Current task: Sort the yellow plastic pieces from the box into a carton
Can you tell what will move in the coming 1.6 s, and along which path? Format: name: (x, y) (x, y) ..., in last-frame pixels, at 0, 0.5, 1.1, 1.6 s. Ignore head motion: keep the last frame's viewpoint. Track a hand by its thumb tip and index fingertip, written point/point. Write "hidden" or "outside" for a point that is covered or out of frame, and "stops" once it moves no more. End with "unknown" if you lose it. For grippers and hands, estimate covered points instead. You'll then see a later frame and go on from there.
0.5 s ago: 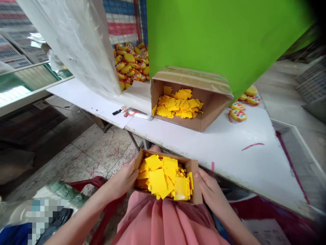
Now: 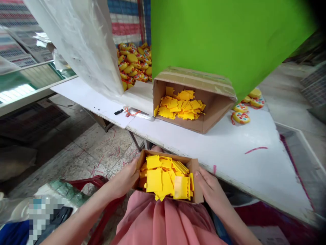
small cardboard box of yellow pieces: (167, 177) (150, 179) (117, 165) (123, 165)
left hand: (140, 169)/(146, 159) (111, 169)/(121, 161) (87, 171)/(93, 161) (96, 165)/(101, 156)
right hand: (197, 174)/(191, 166) (180, 165)/(177, 152) (131, 159)/(132, 158) (135, 159)/(139, 159)

